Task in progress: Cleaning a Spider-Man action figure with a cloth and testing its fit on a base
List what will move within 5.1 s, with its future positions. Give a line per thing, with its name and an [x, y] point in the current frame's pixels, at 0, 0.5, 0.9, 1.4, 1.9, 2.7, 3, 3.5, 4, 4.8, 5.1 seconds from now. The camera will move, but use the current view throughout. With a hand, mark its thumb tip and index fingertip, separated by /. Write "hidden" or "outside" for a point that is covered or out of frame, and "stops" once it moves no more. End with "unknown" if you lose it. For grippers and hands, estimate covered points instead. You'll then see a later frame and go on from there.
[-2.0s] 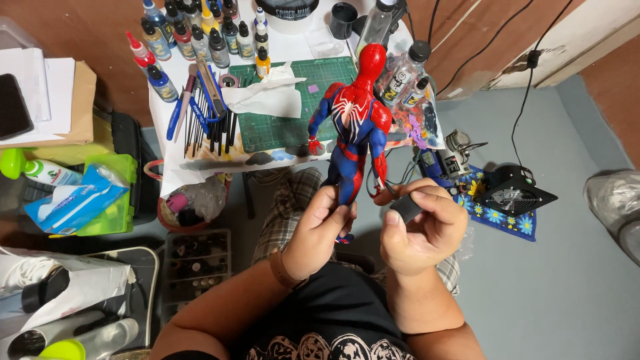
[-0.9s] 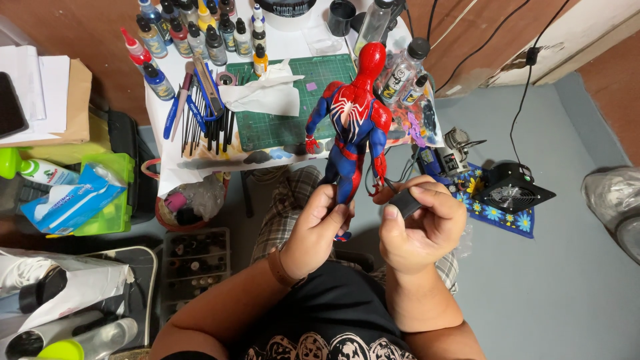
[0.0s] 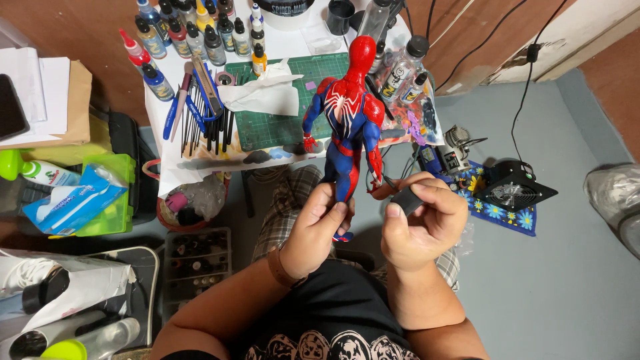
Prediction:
right hand: [389, 205]/[415, 193] [384, 205]/[411, 193] [384, 204]/[412, 191] [384, 205]/[410, 194] [383, 204]/[410, 192] [386, 205]/[412, 193] [390, 205]/[414, 193] [397, 204]/[421, 194] [401, 201]/[424, 190] [385, 205]/[409, 191] [381, 206]/[407, 192]

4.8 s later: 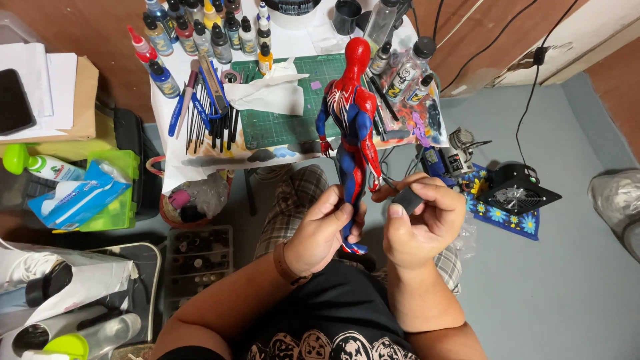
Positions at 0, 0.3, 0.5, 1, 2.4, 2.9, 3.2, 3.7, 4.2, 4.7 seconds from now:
red and blue Spider-Man action figure: [351, 141] [352, 140] [351, 140] [351, 140] [352, 139] [353, 139] [353, 140] [353, 140] [345, 139] [312, 135]
black bottle cap with applicator brush: [407, 201] [405, 202] [405, 201] [404, 201] [405, 203] [404, 204] [406, 203] [407, 203] [417, 200] [395, 116]
left hand: [351, 206]/[362, 196] [352, 206]/[360, 200] [351, 207]/[359, 201] [351, 207]/[359, 202] [352, 206]/[359, 202] [351, 207]/[359, 202] [352, 207]/[359, 202] [352, 207]/[360, 202] [346, 201]/[357, 191] [312, 190]/[327, 182]
right hand: [391, 206]/[414, 193] [387, 207]/[413, 194] [386, 206]/[413, 194] [386, 205]/[412, 194] [387, 205]/[412, 195] [384, 207]/[411, 194] [386, 205]/[411, 195] [387, 207]/[412, 197] [405, 202]/[429, 190] [390, 120]/[399, 104]

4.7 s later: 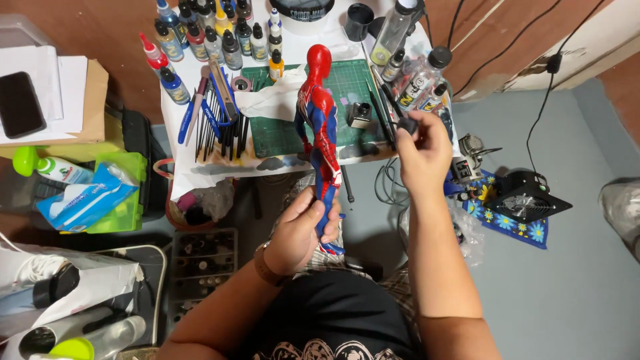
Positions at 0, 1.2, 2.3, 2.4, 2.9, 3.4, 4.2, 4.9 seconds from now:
red and blue Spider-Man action figure: [323, 146] [330, 152] [401, 199] stops
black bottle cap with applicator brush: [407, 126] [425, 112] [433, 252] [430, 260] [425, 264] [420, 260] stops
left hand: [323, 202]/[337, 194] [317, 202]/[332, 201] [347, 242]/[364, 244] stops
right hand: [402, 130]/[412, 115] [421, 117]/[433, 97] [416, 263]/[429, 240] [416, 270]/[427, 247] [409, 274]/[423, 251] [404, 269]/[419, 246] stops

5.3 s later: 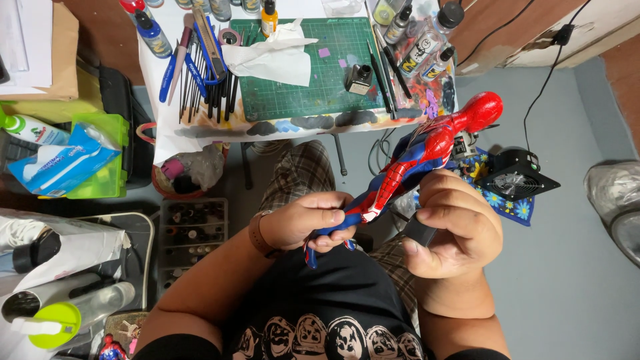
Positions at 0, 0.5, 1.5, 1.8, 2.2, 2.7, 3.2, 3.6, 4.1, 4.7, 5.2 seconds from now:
black bottle cap with applicator brush: [419, 231] [419, 229] [419, 229] [420, 229] [420, 228] [424, 226] [427, 220] stops
right hand: [402, 238]/[418, 216] [399, 238]/[418, 216] [402, 236]/[420, 215] [403, 236]/[419, 214] [403, 237]/[419, 215] [407, 236]/[423, 212] [411, 229]/[423, 206] stops

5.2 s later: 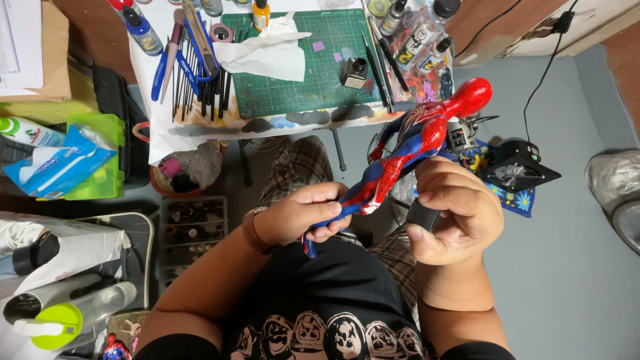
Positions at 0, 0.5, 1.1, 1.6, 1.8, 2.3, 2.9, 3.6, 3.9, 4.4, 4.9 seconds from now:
red and blue Spider-Man action figure: [394, 162] [371, 118] [398, 96] [397, 99] stops
black bottle cap with applicator brush: [423, 216] [453, 209] [445, 213] [431, 204] [427, 206] [421, 206] [415, 200] [415, 198] [415, 198] [416, 200] [424, 206]
left hand: [341, 208]/[359, 210] [342, 184]/[357, 181] [406, 192]/[410, 155] [405, 166]/[406, 154] [407, 166]/[408, 154] [407, 171]/[409, 161] stops
right hand: [408, 224]/[421, 201] [445, 223]/[463, 195] [428, 222]/[456, 203] [406, 218]/[436, 194] [403, 218]/[433, 195] [396, 220]/[428, 196] [393, 209]/[421, 187] [392, 208]/[420, 186] [393, 207]/[422, 185] [395, 208]/[422, 187] [400, 218]/[428, 195]

